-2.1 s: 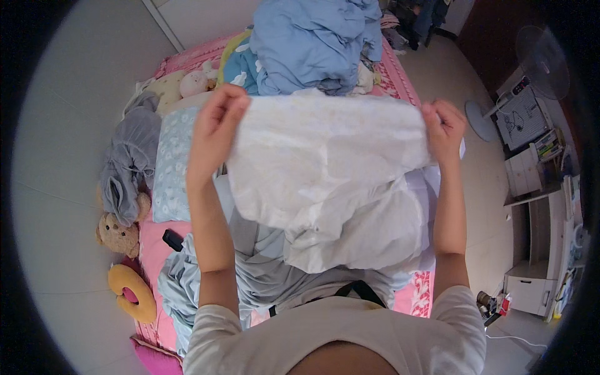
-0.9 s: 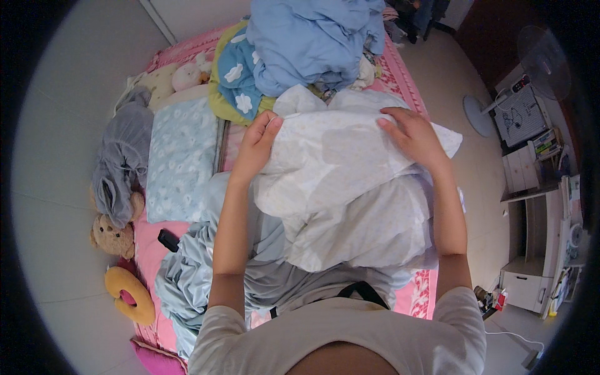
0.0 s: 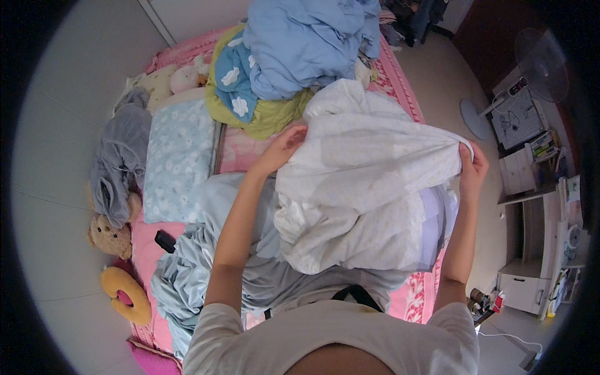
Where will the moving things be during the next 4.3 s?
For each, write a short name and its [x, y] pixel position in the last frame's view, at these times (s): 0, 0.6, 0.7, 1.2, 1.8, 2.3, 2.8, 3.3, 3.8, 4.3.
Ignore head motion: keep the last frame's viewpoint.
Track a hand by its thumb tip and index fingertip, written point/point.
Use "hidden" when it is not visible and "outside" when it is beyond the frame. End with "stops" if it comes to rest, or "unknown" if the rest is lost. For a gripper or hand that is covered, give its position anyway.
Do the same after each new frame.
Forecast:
white and lavender duvet cover: [366, 178] [349, 156] [334, 136] [333, 180] [342, 181] [349, 174] [354, 177] [353, 180] [346, 178] [339, 175]
left hand: [305, 146]/[307, 131] [225, 41]/[240, 39] [183, 24]/[198, 20] [190, 117]/[199, 114] [258, 144]/[263, 140] [260, 150]/[268, 144] [256, 150]/[263, 145] [254, 151]/[258, 145] [248, 132]/[246, 130] [223, 115]/[220, 114]
right hand: [461, 145]/[459, 139] [446, 116]/[445, 109] [455, 90]/[455, 80] [426, 139]/[424, 139] [400, 145]/[400, 151] [401, 144]/[400, 151] [398, 145]/[396, 153] [397, 145]/[394, 150] [422, 136]/[420, 136] [467, 159]/[464, 154]

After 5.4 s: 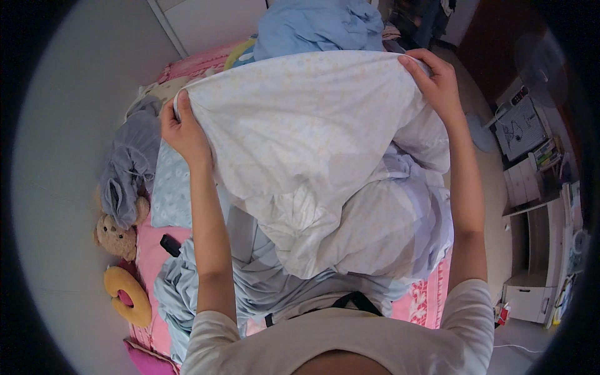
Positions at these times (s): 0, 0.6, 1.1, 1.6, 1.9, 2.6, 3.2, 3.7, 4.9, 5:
white and lavender duvet cover: [323, 159] [327, 173] [325, 178] [332, 183] [331, 185] [326, 193] [357, 193] [362, 192] [328, 180] [328, 182]
left hand: [183, 93]/[188, 96] [200, 95]/[195, 98] [222, 115]/[220, 114] [247, 122]/[243, 115] [244, 116]/[240, 113] [279, 126]/[276, 126] [299, 152]/[301, 140] [281, 144]/[285, 143] [230, 106]/[233, 105] [235, 112]/[237, 111]
right hand: [403, 63]/[404, 58] [392, 116]/[392, 115] [411, 100]/[410, 99] [433, 100]/[433, 100] [428, 111]/[429, 107] [316, 120]/[319, 118] [450, 146]/[451, 148] [450, 139]/[449, 142] [425, 101]/[425, 105] [433, 102]/[432, 105]

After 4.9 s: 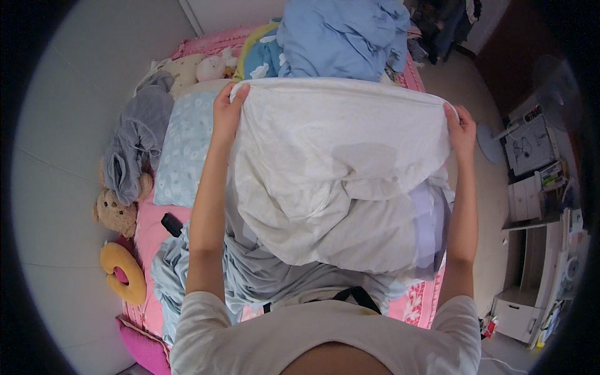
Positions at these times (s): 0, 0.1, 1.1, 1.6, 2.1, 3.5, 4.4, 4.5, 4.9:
white and lavender duvet cover: [342, 173] [342, 175] [345, 173] [323, 154] [331, 184] [351, 182] [400, 180] [397, 172] [316, 143]
left hand: [248, 87]/[251, 87] [253, 94]/[254, 94] [291, 71]/[292, 63] [184, 78]/[180, 67] [303, 109]/[304, 88] [296, 106]/[295, 99] [341, 161]/[348, 159] [321, 139]/[320, 138] [146, 40]/[164, 36]
right hand: [447, 107]/[446, 110] [454, 108]/[452, 111] [392, 124]/[390, 99] [410, 73]/[419, 60] [354, 119]/[363, 74] [350, 117]/[351, 92] [487, 120]/[487, 111] [485, 115]/[485, 107] [455, 99]/[459, 87]

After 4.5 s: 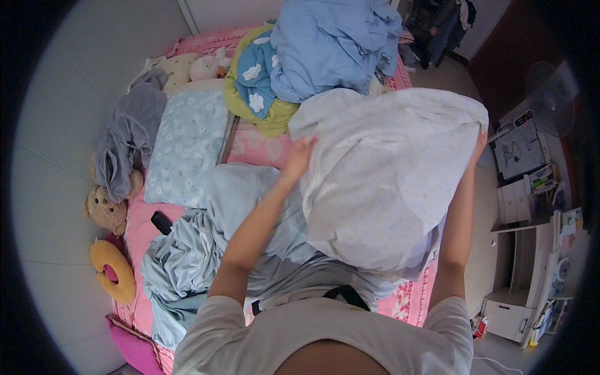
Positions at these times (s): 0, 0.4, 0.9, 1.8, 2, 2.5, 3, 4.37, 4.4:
white and lavender duvet cover: [386, 173] [308, 141] [318, 177] [324, 173] [324, 174] [335, 170] [332, 172] [330, 148] [332, 135]
left hand: [313, 140]/[312, 139] [152, 34]/[169, 32] [307, 90]/[303, 65] [294, 96]/[288, 92] [281, 98]/[275, 95] [270, 87]/[270, 95] [286, 93]/[283, 91] [214, 67]/[208, 60] [210, 41]/[204, 33]
right hand: [474, 121]/[474, 112] [445, 104]/[449, 93] [421, 129]/[421, 115] [406, 134]/[413, 128] [409, 147]/[417, 139] [447, 137]/[445, 139] [446, 132]/[443, 130] [469, 91]/[462, 88] [480, 91]/[473, 87]

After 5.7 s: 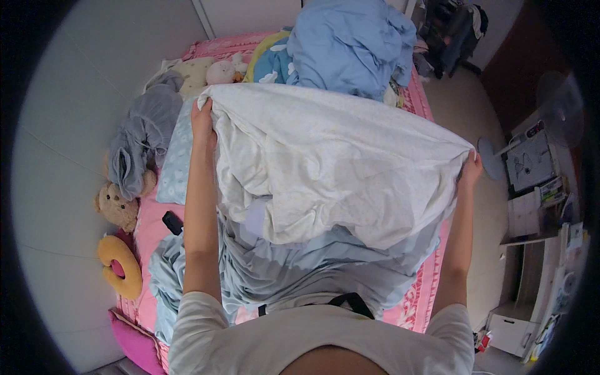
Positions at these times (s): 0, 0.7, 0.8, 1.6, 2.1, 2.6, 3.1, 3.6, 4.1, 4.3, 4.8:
white and lavender duvet cover: [333, 164] [328, 166] [338, 169] [343, 186] [341, 183] [342, 187] [338, 186] [346, 183] [348, 153] [357, 141] [364, 190]
left hand: [209, 97]/[208, 92] [232, 97]/[233, 76] [317, 89]/[320, 75] [347, 137]/[340, 133] [350, 139]/[345, 133] [324, 149]/[312, 133] [312, 144]/[305, 130] [299, 167]/[296, 153] [256, 44]/[257, 28] [289, 30]/[285, 6] [306, 153]/[305, 146]
right hand: [472, 151]/[469, 150] [407, 121]/[412, 123] [414, 129]/[418, 130] [403, 151]/[405, 151] [402, 151]/[411, 143] [407, 153]/[411, 149] [394, 145]/[405, 127] [417, 131]/[416, 123] [445, 132]/[447, 121] [463, 123]/[463, 117] [442, 154]/[448, 141]

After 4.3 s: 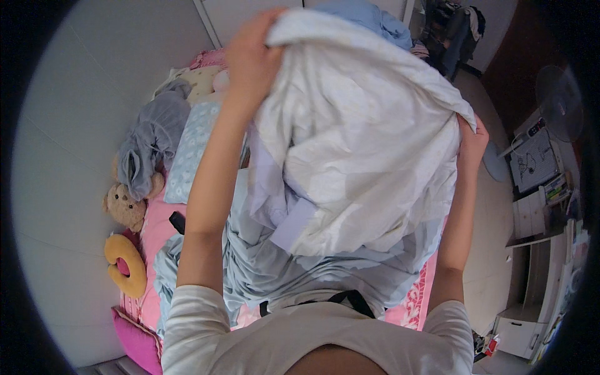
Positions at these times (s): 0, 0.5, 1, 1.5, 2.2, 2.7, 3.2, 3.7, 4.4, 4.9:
white and lavender duvet cover: [352, 136] [364, 187] [360, 185] [360, 186] [372, 182] [369, 178] [362, 180] [330, 167] [309, 170] [340, 173]
left hand: [284, 36]/[280, 15] [307, 151]/[306, 146] [338, 155]/[344, 141] [348, 128]/[353, 119] [346, 180]/[351, 154] [285, 126]/[283, 118] [307, 131]/[301, 122] [207, 135]/[208, 131] [218, 123]/[215, 113] [276, 178]/[251, 163]
right hand: [457, 116]/[457, 111] [441, 151]/[447, 138] [381, 114]/[377, 107] [394, 126]/[392, 114] [468, 101]/[464, 96] [498, 135]/[496, 126] [399, 182]/[411, 164] [419, 132]/[416, 127] [329, 194]/[317, 175] [340, 184]/[343, 165]

